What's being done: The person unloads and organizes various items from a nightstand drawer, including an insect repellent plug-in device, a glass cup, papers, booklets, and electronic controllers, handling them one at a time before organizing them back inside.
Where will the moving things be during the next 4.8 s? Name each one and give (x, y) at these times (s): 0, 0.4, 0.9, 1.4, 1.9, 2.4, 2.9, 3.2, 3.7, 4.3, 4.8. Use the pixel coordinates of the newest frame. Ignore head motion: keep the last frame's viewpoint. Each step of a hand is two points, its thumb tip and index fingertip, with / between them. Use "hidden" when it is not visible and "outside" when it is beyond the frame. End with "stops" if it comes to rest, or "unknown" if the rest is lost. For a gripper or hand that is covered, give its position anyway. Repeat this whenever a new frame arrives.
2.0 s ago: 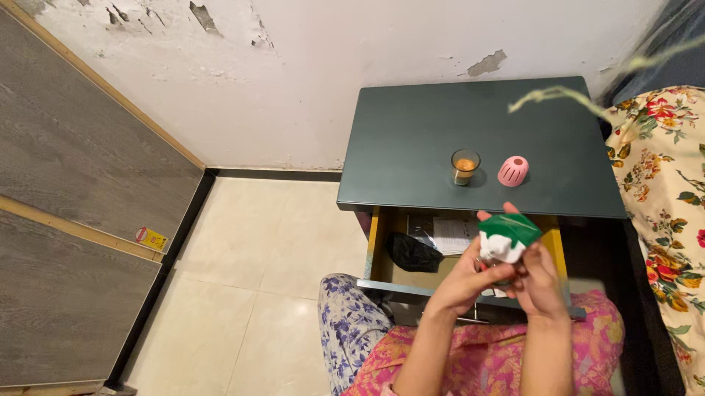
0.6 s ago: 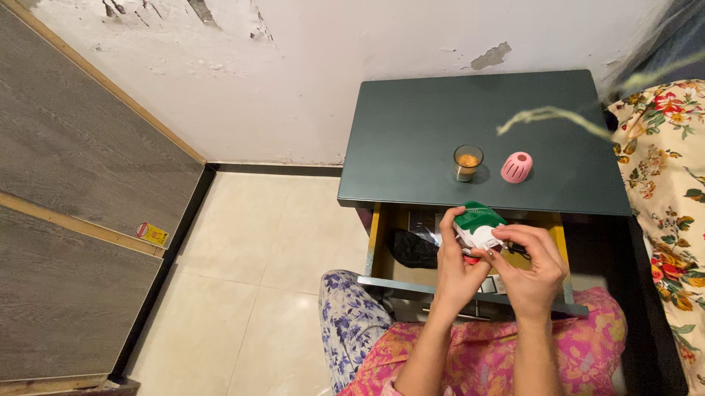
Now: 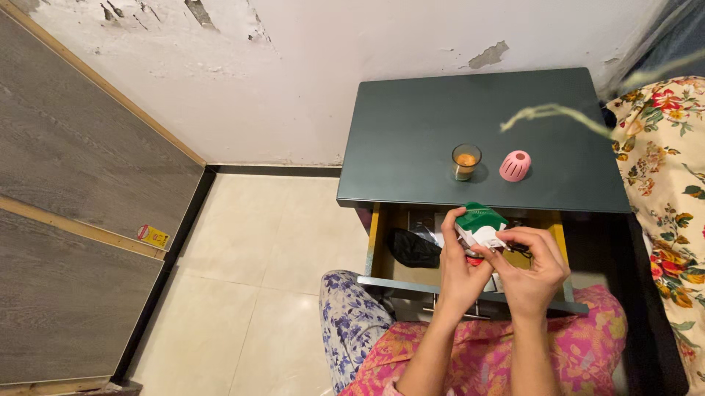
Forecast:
green and white plug-in insect repellent: (480, 228) (473, 225) (465, 224) (467, 224) (470, 222) (478, 229) (473, 222) (419, 188) (398, 163) (400, 157) (403, 159)
left hand: (495, 249)/(463, 209) (485, 248)/(456, 205) (476, 238)/(442, 211) (475, 237)/(445, 210) (490, 243)/(453, 205) (487, 250)/(461, 211) (473, 239)/(470, 225) (428, 205)/(413, 186) (407, 175)/(391, 158) (403, 170)/(372, 151) (411, 179)/(364, 158)
right hand: (479, 243)/(504, 235) (474, 247)/(496, 219) (460, 243)/(496, 244) (464, 241)/(490, 235) (468, 243)/(486, 228) (483, 260)/(519, 209) (479, 236)/(494, 202) (473, 245)/(488, 205) (482, 248)/(492, 215) (473, 248)/(479, 217) (458, 272)/(462, 246)

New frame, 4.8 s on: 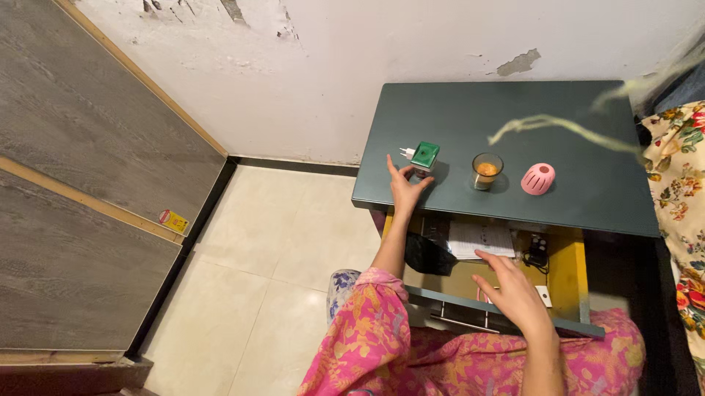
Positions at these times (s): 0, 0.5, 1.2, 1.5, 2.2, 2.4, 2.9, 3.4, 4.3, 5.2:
folded white printed papers: (480, 240) (480, 240) (480, 240) (480, 240) (480, 247) (476, 246) (463, 247) (464, 245) (474, 254) (472, 255)
left hand: (431, 179)/(385, 156) (421, 188)/(396, 172) (447, 245)/(442, 235) (451, 253)/(446, 243) (463, 273)/(441, 242) (468, 284)/(455, 251) (457, 282)/(455, 253) (461, 271)/(459, 262) (423, 234)/(424, 236) (445, 253)/(448, 250)
right hand: (475, 277)/(480, 251) (527, 290)/(522, 272) (519, 289)/(518, 273) (506, 262)/(520, 251) (485, 263)/(495, 248) (482, 257)/(488, 249) (471, 266)/(470, 257) (466, 269)/(467, 261) (503, 243)/(498, 242) (506, 243)/(500, 241)

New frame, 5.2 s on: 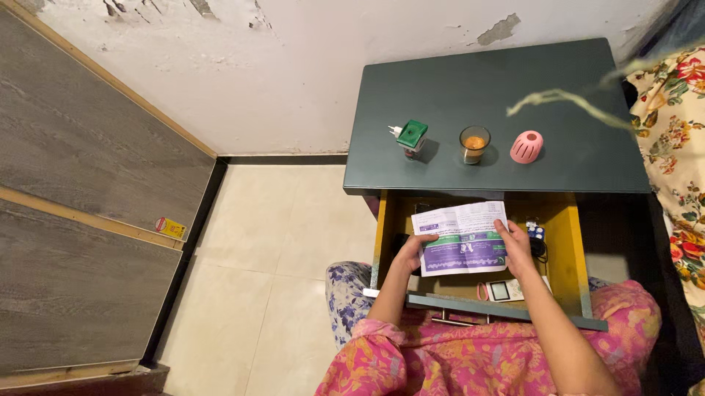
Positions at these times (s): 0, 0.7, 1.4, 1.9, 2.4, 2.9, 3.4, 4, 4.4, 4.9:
folded white printed papers: (460, 238) (455, 223) (457, 237) (464, 227) (474, 179) (472, 213) (548, 183) (589, 146) stops
black face mask: (399, 244) (399, 244) (399, 244) (399, 244) (399, 244) (399, 244) (399, 244) (399, 244) (399, 244) (425, 270)
left hand: (437, 237)/(440, 233) (411, 226)/(415, 224) (444, 248)/(432, 223) (442, 231)/(441, 220) (441, 210)/(440, 203) (455, 220)/(463, 212) (447, 225)/(450, 212) (442, 221)/(442, 210) (421, 225)/(420, 217) (411, 257)/(412, 241)
right hand: (496, 221)/(491, 219) (488, 236)/(483, 233) (485, 233)/(477, 234) (470, 248)/(463, 240) (483, 211)/(480, 203) (520, 223)/(518, 207) (570, 224)/(563, 218) (558, 215)/(554, 209) (531, 252)/(519, 233) (516, 272)/(507, 258)

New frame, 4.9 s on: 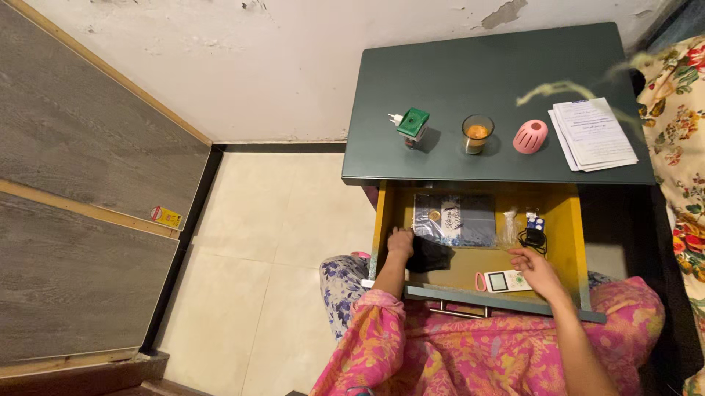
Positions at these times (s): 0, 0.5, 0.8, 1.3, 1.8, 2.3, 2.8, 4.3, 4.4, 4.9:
black face mask: (427, 255) (450, 226) (443, 218) (457, 234) (460, 220) (466, 220) (464, 224) (463, 220) (464, 223) (462, 255)
left hand: (408, 245)/(410, 230) (433, 223)/(433, 217) (429, 220)/(430, 209) (443, 231)/(448, 229) (429, 217)/(433, 216) (438, 234)/(436, 230) (440, 238)/(443, 230) (421, 216)/(434, 222) (425, 215)/(435, 221) (440, 252)/(445, 248)
right hand: (513, 259)/(504, 246) (495, 224)/(487, 222) (497, 225)/(482, 229) (485, 229)/(485, 225) (490, 225)/(486, 220) (494, 220)/(490, 215) (497, 219)/(493, 213) (498, 234)/(488, 232) (495, 236)/(484, 234) (493, 267)/(480, 262)

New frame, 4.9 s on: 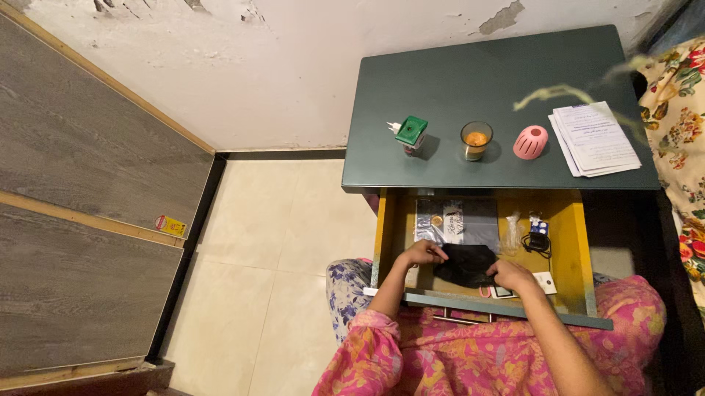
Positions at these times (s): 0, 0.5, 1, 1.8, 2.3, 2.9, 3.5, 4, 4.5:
black face mask: (466, 265) (470, 276) (470, 293) stops
blue floral invitation card in plastic sleeve: (456, 223) (458, 227) (468, 232) (470, 233) (470, 235) (474, 237) (472, 234) (474, 230) (465, 234)
left hand: (444, 262)/(449, 257) (435, 240)/(416, 227) (442, 241)/(437, 243) (442, 237)/(436, 245) (443, 239)/(440, 245) (447, 241)/(444, 248) (444, 236)/(429, 249) (443, 241)/(444, 242) (421, 221)/(420, 219)
right hand: (498, 277)/(485, 272) (504, 275)/(492, 274) (498, 269)/(492, 255) (489, 254)/(489, 245) (488, 256)/(490, 237) (484, 253)/(487, 238) (480, 251)/(484, 238) (475, 246)/(482, 235) (479, 243)/(477, 236)

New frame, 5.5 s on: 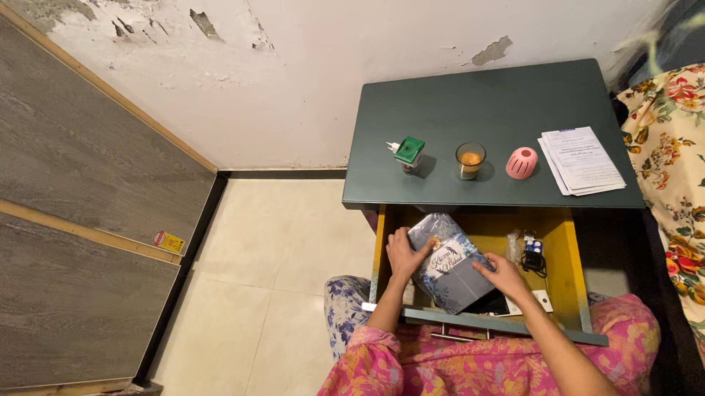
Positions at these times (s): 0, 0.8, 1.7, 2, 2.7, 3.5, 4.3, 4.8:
blue floral invitation card in plastic sleeve: (451, 263) (451, 262) (464, 235) (461, 238) (479, 225) (463, 212) stops
left hand: (433, 242)/(410, 231) (378, 223)/(399, 218) (421, 230)/(425, 224) (416, 227)/(414, 218) (437, 249)/(444, 244) (431, 242)/(433, 237) (425, 240)/(427, 238) (424, 239)/(427, 239)
right hand: (473, 264)/(479, 258) (480, 260)/(472, 265) (506, 266)/(504, 258) (503, 265)/(500, 264) (505, 254)/(504, 255) (503, 262)/(500, 258) stops

